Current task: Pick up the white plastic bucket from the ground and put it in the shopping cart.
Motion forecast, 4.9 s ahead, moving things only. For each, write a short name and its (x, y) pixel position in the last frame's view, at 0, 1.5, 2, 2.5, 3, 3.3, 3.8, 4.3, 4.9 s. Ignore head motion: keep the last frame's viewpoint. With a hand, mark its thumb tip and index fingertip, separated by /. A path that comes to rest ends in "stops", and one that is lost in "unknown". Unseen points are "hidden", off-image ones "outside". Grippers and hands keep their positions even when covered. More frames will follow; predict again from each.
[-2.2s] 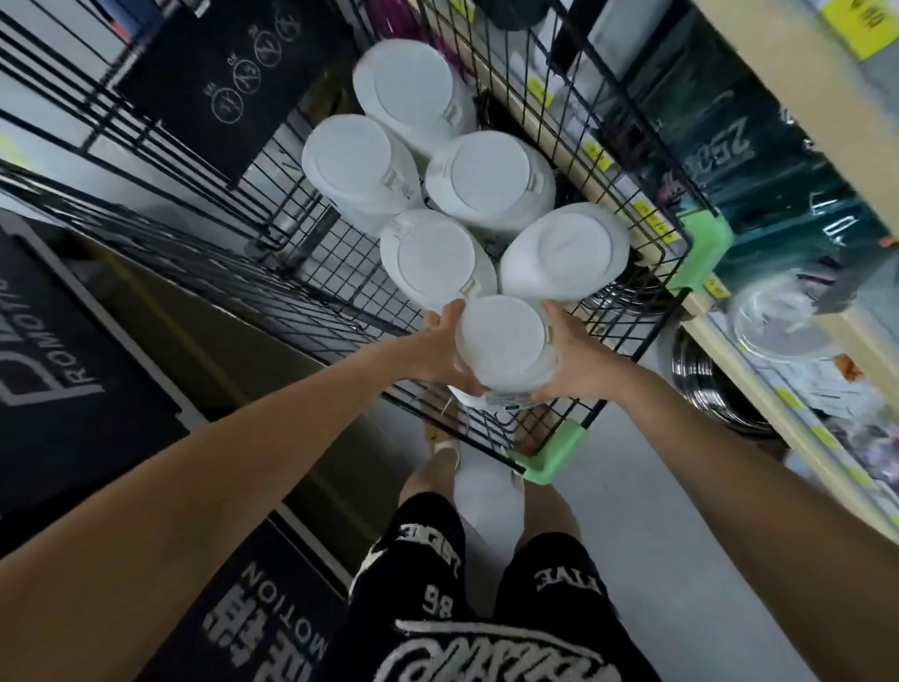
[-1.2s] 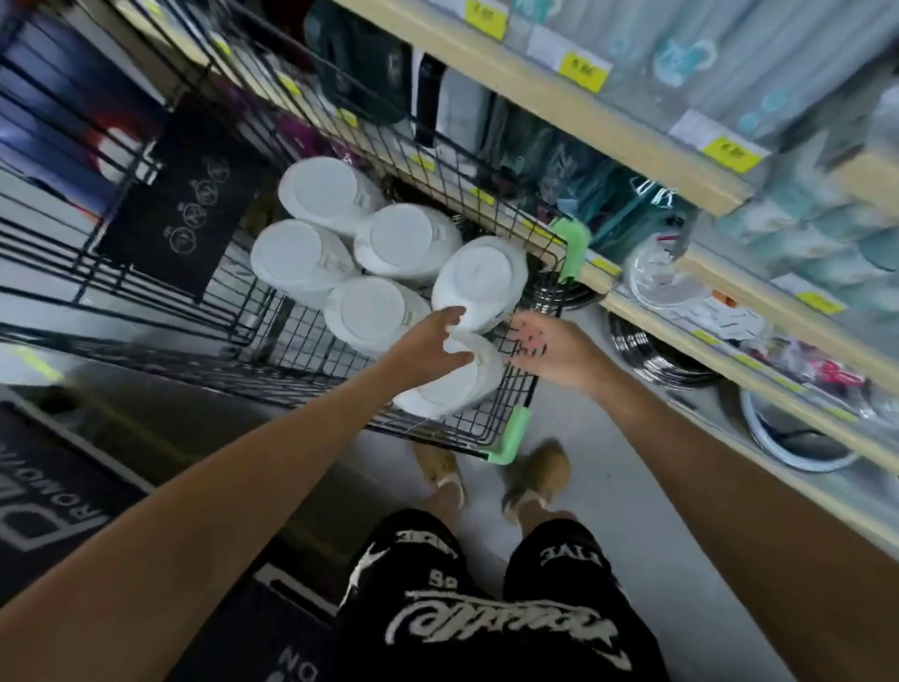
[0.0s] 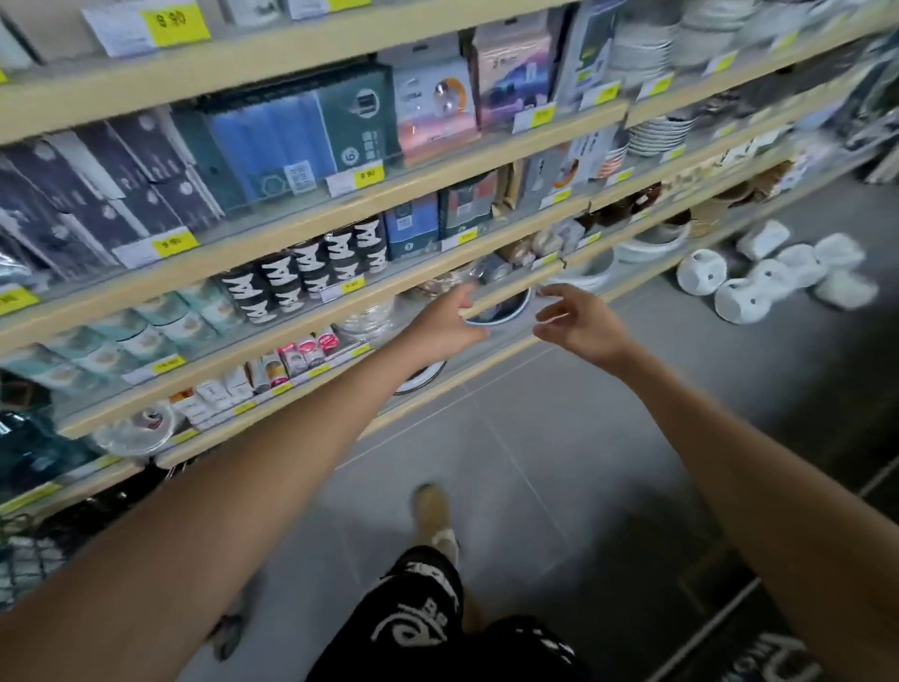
white plastic bucket: (742, 301) (742, 301) (742, 301) (742, 301) (743, 304) (735, 310) (758, 300) (824, 228) (878, 162)
left hand: (487, 328)/(476, 284) outside (898, 173)/(882, 169) (812, 252)/(792, 246) (761, 291)/(745, 276) (756, 293)/(742, 279) (776, 282)/(756, 270) (850, 206)/(821, 194) outside/(872, 119)
right hand: (534, 330)/(539, 296) outside outside (828, 250)/(827, 255) (762, 289)/(762, 300) (750, 304)/(761, 309) (776, 292)/(782, 291) (853, 210)/(853, 217) outside

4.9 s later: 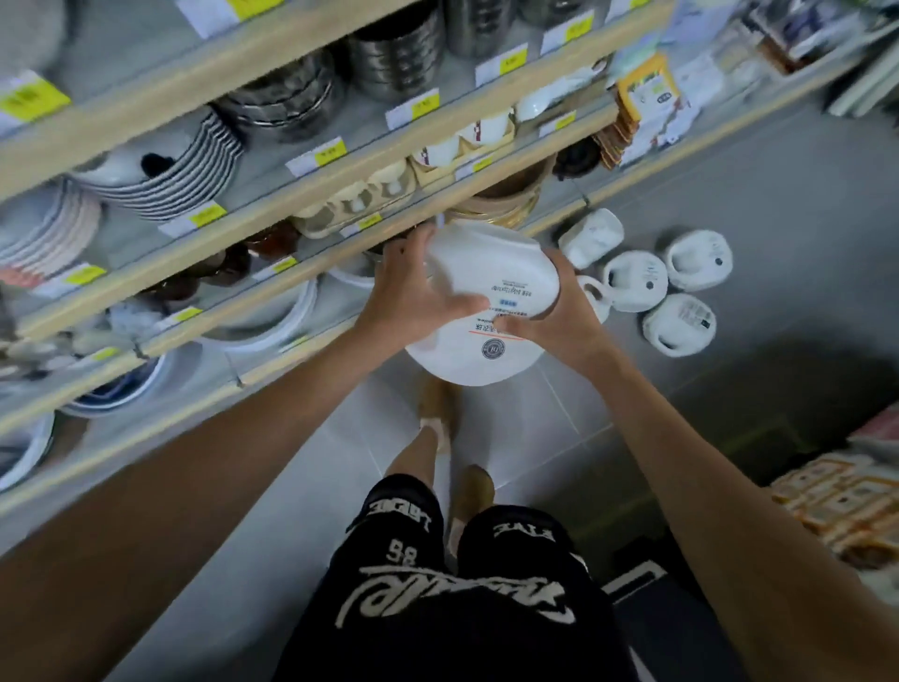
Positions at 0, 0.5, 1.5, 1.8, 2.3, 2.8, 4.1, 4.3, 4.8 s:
white plastic bucket: (480, 301) (113, 477) outside outside outside outside outside outside outside
left hand: (488, 305)/(437, 228) (95, 481)/outside outside outside outside outside outside outside outside
right hand: (492, 328)/(530, 260) (137, 498)/(104, 371) outside outside outside outside outside outside outside

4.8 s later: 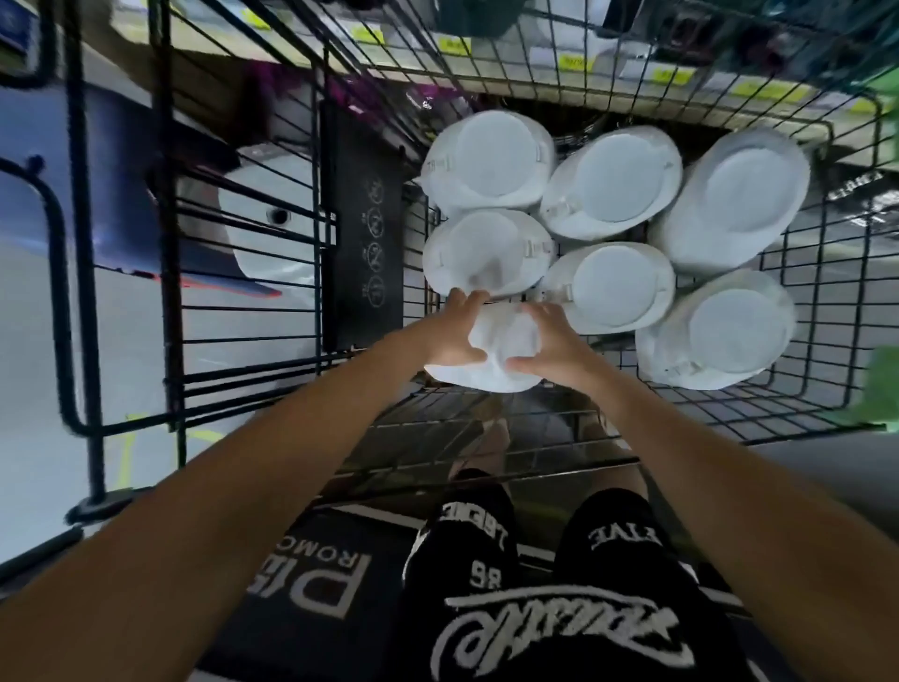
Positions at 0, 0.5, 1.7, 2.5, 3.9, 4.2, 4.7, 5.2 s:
white plastic bucket: (492, 347) (487, 350) (486, 361) (521, 370) hidden hidden hidden hidden
left hand: (482, 357)/(488, 296) (510, 352)/(472, 315) (477, 360)/(474, 316) (606, 309)/(598, 255) outside outside outside outside
right hand: (504, 364)/(515, 307) (502, 363)/(516, 308) (492, 364)/(511, 316) (645, 319)/(653, 280) outside outside outside outside

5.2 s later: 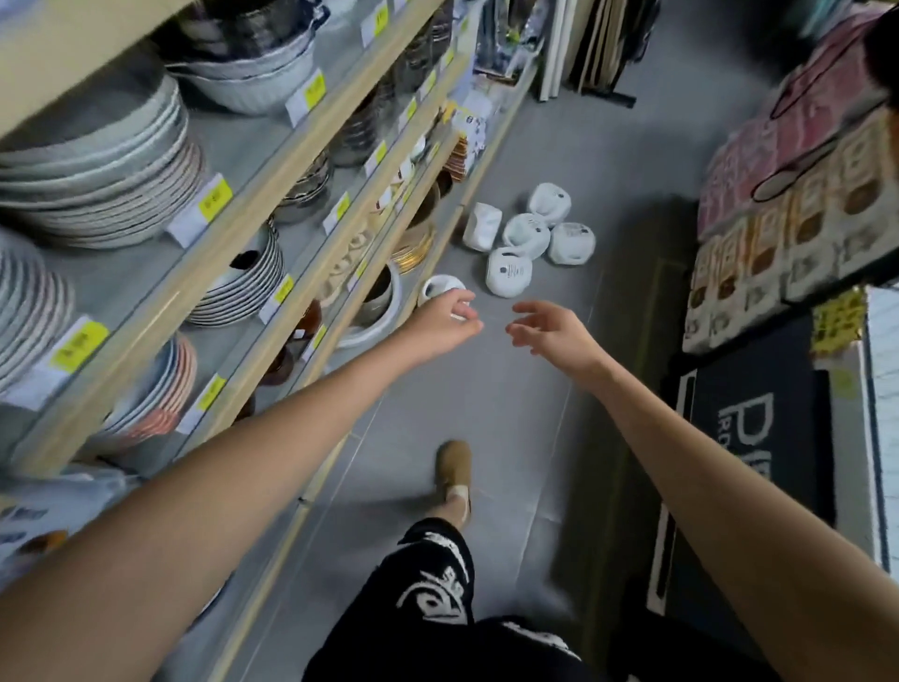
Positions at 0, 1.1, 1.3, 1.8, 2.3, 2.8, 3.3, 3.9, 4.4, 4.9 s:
white plastic bucket: (441, 293) (441, 293) (441, 293) (447, 299) (445, 309) (483, 296) (514, 206) (434, 223) (320, 610) outside
left hand: (480, 315)/(475, 291) (495, 206)/(477, 206) (482, 231)/(464, 228) (453, 280)/(430, 266) (452, 295)/(432, 275) (485, 281)/(464, 265) (525, 183)/(479, 183) (482, 210)/(383, 234) (414, 660)/outside unknown
right hand: (514, 328)/(512, 311) (515, 192)/(511, 193) (494, 220)/(492, 221) (455, 293)/(467, 289) (452, 303)/(461, 300) (489, 291)/(499, 285) (527, 196)/(531, 178) (481, 214)/(440, 162) (419, 635)/(276, 538) outside

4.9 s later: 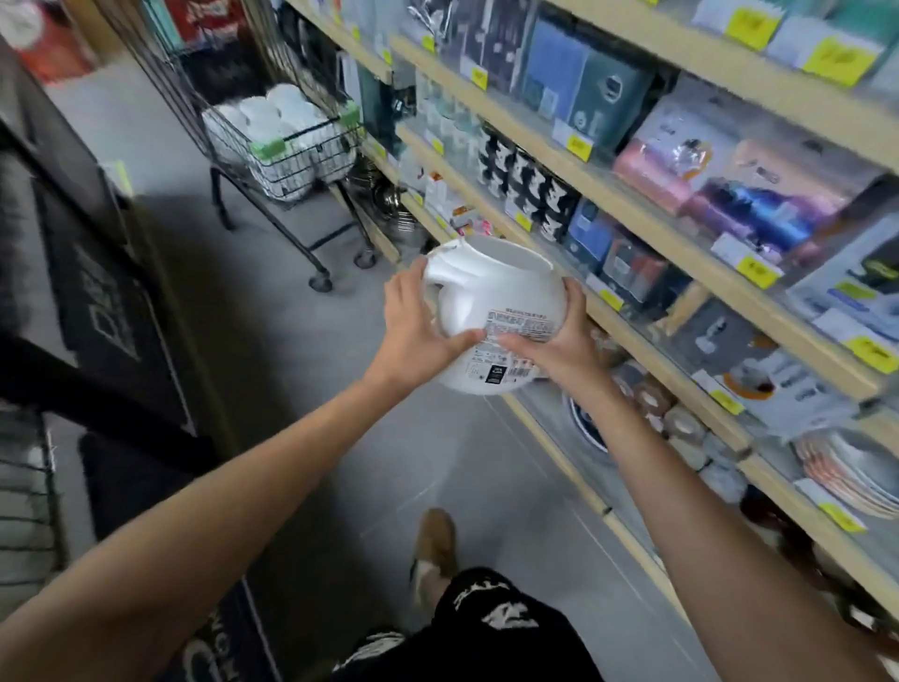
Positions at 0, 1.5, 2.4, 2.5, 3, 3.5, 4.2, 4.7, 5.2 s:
white plastic bucket: (493, 315) (182, 54) (241, 52) (251, 58) (281, 72) (283, 75) (280, 73) (280, 73) hidden
left hand: (485, 333)/(425, 261) (150, 33)/outside (208, 29)/(207, 5) (218, 36)/(220, 13) (253, 57)/(259, 35) (250, 49)/(260, 31) outside (258, 5)/(287, 4) (303, 94)/(338, 99)
right hand: (498, 341)/(551, 279) (155, 30)/(194, 13) (216, 29)/(251, 16) (226, 34)/(262, 23) (248, 46)/(283, 44) (258, 57)/(289, 52) (261, 17)/(282, 19) (257, 25)/(276, 26) (287, 113)/(312, 122)

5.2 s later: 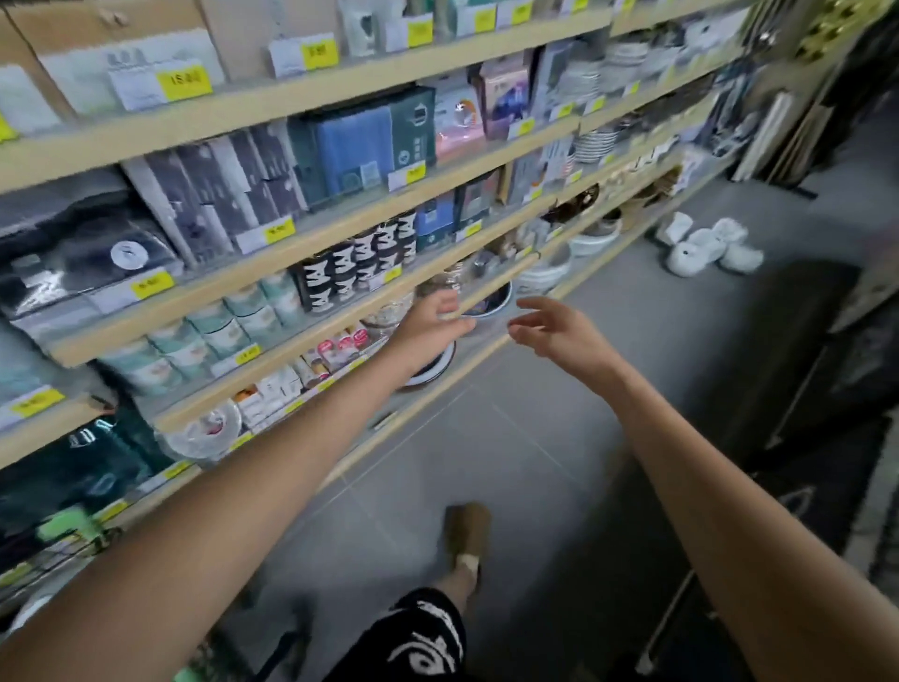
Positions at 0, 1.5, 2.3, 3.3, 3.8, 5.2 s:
left hand: (472, 319)/(459, 293) (771, 123)/(757, 123) (805, 102)/(798, 105) (734, 187)/(717, 194) (692, 250)/(672, 258) (697, 237)/(679, 238)
right hand: (513, 331)/(514, 308) (785, 132)/(782, 133) (807, 117)/(803, 121) (742, 192)/(735, 192) (695, 250)/(693, 243) (704, 231)/(701, 228)

